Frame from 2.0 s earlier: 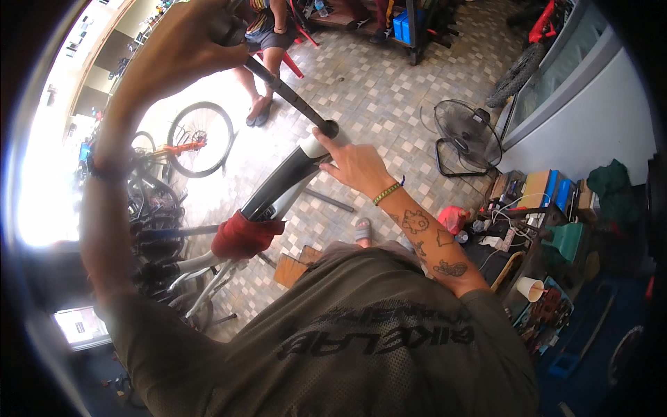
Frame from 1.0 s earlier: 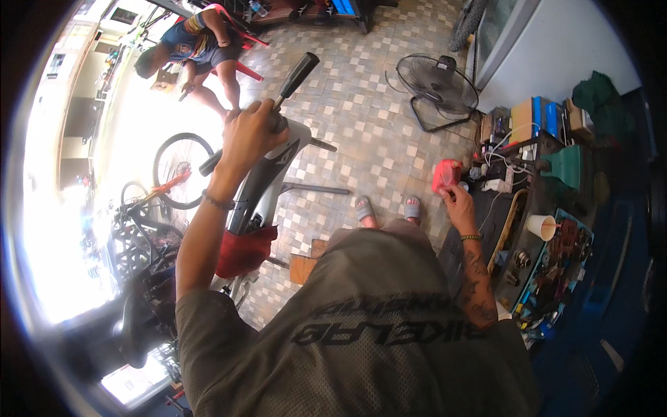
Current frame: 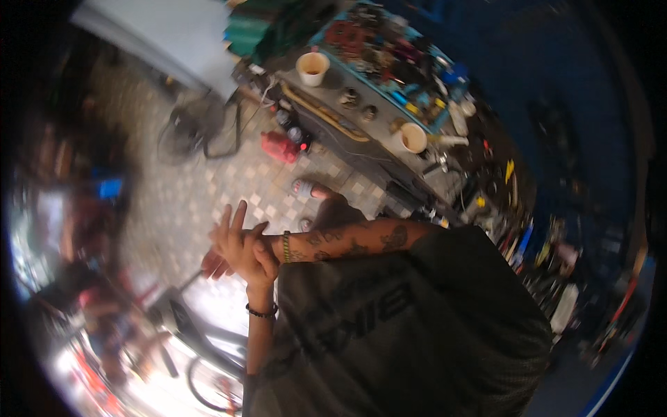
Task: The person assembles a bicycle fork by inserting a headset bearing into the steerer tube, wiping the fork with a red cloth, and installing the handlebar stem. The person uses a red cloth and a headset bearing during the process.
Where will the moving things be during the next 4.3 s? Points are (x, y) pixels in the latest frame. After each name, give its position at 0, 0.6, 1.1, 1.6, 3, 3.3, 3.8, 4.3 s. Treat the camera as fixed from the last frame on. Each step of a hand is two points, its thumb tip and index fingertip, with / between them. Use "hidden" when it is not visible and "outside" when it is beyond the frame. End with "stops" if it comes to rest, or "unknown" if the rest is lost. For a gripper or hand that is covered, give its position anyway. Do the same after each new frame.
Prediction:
round metal press plate: (350, 99) (350, 99) (350, 99) (350, 99) (350, 99) (349, 95) (348, 89) (321, 113)
left hand: (259, 242)/(245, 214) (292, 243)/(288, 232) (290, 213)/(288, 204) (306, 216)/(301, 206) (312, 205)/(305, 195) (301, 237)/(294, 227) (307, 295)/(300, 295) (291, 264)/(284, 256)
right hand: (228, 247)/(218, 248) (469, 201)/(458, 201) (511, 217)/(514, 214) (520, 209)/(521, 206) (391, 201)/(395, 191) (336, 109)/(334, 97) (356, 96)/(342, 76) (330, 130)/(325, 118)

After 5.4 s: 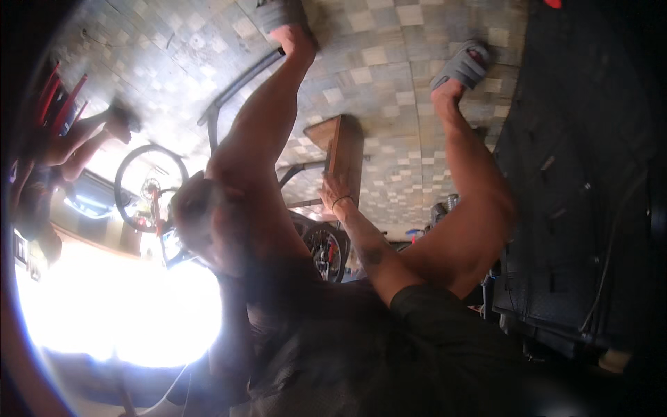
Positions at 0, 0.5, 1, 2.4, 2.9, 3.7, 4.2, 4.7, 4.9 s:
round metal press plate: (196, 203) (176, 172) (130, 59) (98, 250) (107, 268) (106, 245) (105, 244) (106, 258) (107, 247)
small wooden stool: (340, 162) (349, 137) (379, 59) hidden hidden hidden hidden hidden hidden
left hand: (216, 202)/(198, 170) (197, 166)/(182, 140) (134, 41)/(127, 37) (114, 246)/(76, 244) (128, 280)/(84, 253) (126, 247)/(87, 233) (129, 257)/(87, 224) (124, 252)/(92, 255) (122, 239)/(91, 248)
right hand: (321, 196)/(328, 182) (366, 185)/(367, 170) (378, 111)/(386, 90) unknown

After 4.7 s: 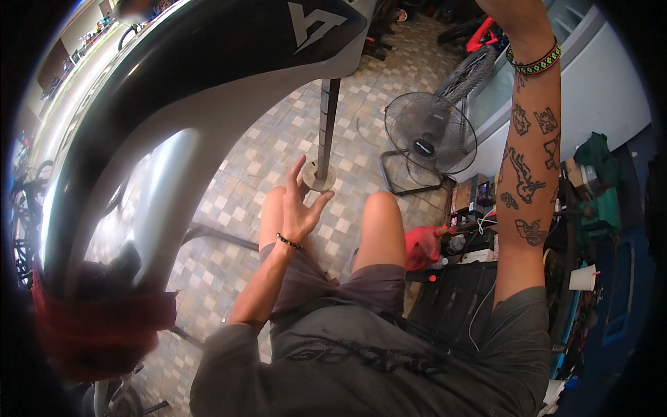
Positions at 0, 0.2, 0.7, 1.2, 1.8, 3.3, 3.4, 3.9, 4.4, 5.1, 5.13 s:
headset press with black T-handles and long rod: (328, 109) (329, 112) (332, 96) outside outside outside outside outside outside stops
round metal press plate: (318, 176) (325, 181) (325, 121) (327, 93) (320, 84) (317, 82) (312, 81) (323, 77) stops
left hand: (332, 195)/(303, 158) (338, 197)/(310, 161) (346, 145)/(294, 100) (351, 112)/(316, 72) (343, 85)/(320, 64) (355, 66)/(335, 53) (354, 65)/(335, 52) (361, 64)/(345, 53) stops

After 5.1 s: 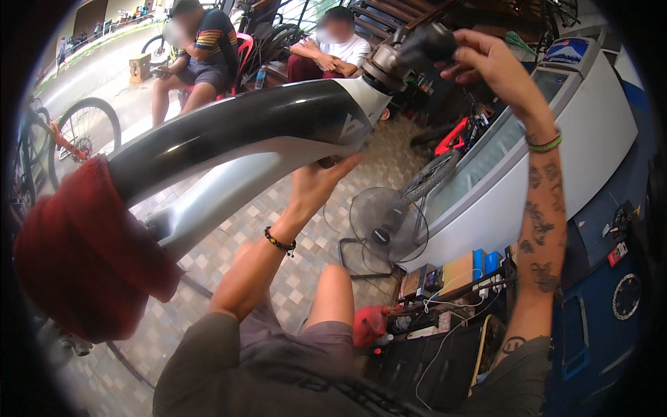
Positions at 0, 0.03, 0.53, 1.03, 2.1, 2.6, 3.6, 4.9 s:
right hand: (442, 51)/(432, 48) (439, 64)/(431, 57) (389, 92)/(387, 66) (441, 5)/(404, 21) (392, 104)/(361, 51) (395, 108)/(369, 59) (413, 74)/(393, 45) (396, 50)/(415, 42)

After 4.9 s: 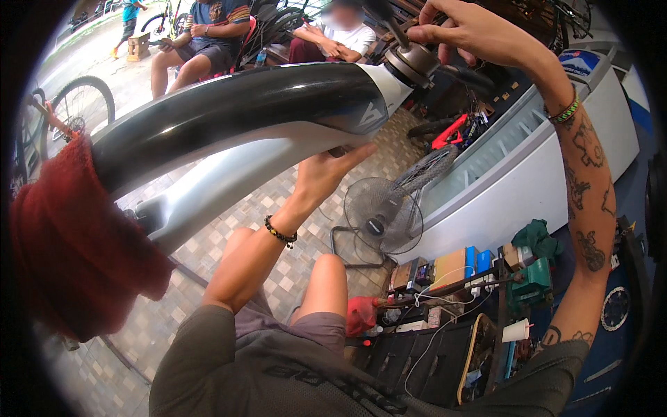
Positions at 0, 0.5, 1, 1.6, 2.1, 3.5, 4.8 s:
headset press with black T-handles and long rod: (413, 59) (413, 61) (408, 59) (408, 60) (406, 62) (408, 65) outside
round metal press plate: (339, 151) (338, 151) (336, 150) (335, 151) (336, 154) (335, 154) (345, 164)
right hand: (419, 41)/(437, 35) (417, 48)/(421, 30) (420, 49)/(430, 39) (429, 75)/(416, 44) (412, 61)/(425, 58) (385, 17)/(347, 7) (367, 6)/outside

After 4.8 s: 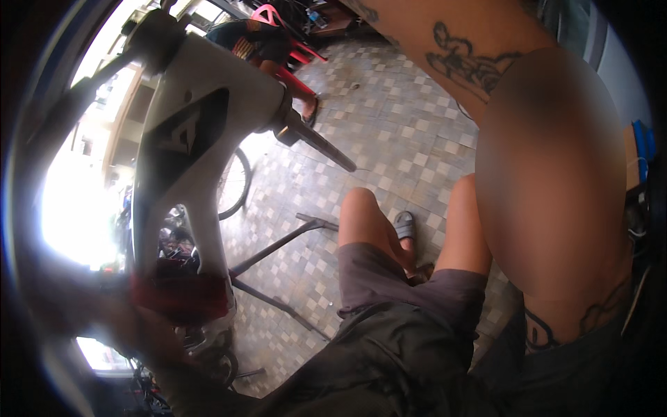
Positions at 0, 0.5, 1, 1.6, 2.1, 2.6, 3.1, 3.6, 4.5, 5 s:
headset press with black T-handles and long rod: (154, 38) (155, 45) (161, 46) (167, 52) (174, 53) (146, 48) (155, 47) (150, 50) (165, 41) (165, 43)

